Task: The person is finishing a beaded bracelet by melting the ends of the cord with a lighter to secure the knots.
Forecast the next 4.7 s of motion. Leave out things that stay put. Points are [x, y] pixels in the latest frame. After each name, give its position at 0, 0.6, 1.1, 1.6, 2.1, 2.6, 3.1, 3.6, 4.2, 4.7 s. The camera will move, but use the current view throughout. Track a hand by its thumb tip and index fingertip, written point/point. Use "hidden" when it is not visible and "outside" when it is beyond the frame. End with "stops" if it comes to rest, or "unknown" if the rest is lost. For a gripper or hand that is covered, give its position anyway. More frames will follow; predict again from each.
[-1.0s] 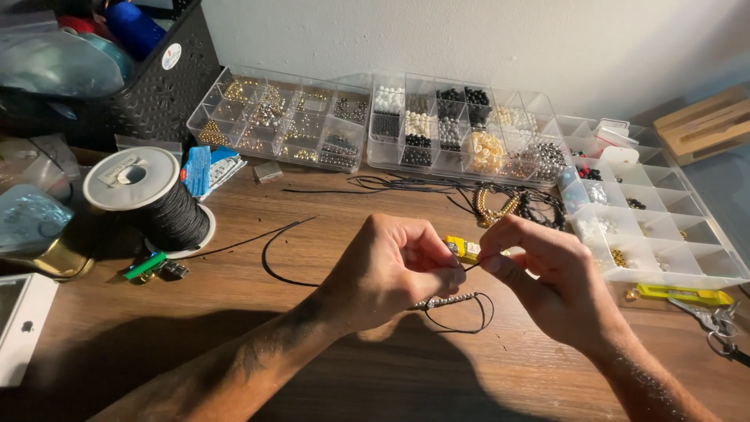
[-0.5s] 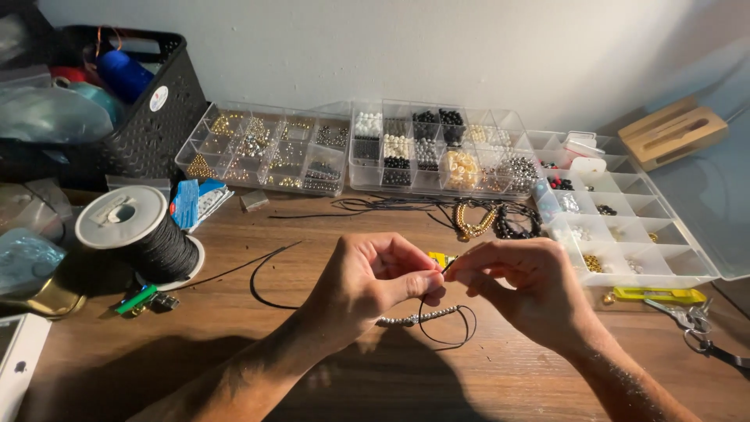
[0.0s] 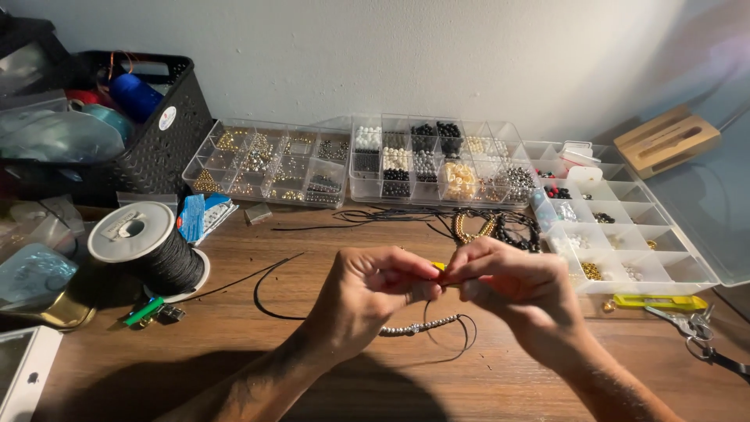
silver beaded bracelet with black cord: [424, 326] [437, 319] [447, 313] [447, 312] [445, 312] [446, 314] [445, 317] [445, 316] hidden hidden
left hand: [437, 295]/[435, 274] [441, 297]/[440, 289] [447, 307]/[446, 300] [447, 309]/[445, 297] [452, 308]/[447, 296] [443, 304]/[448, 298] [444, 301]/[450, 279] [437, 299]/[456, 263] [444, 304]/[476, 276] [465, 316]/[495, 286]
right hand: [461, 293]/[452, 280] [471, 293]/[466, 288] [472, 299]/[470, 294] [468, 299]/[465, 299] [461, 295]/[455, 293] [462, 298]/[452, 292] [457, 297]/[448, 300] [454, 297]/[445, 307] [456, 308]/[449, 321] [465, 314]/[462, 324]

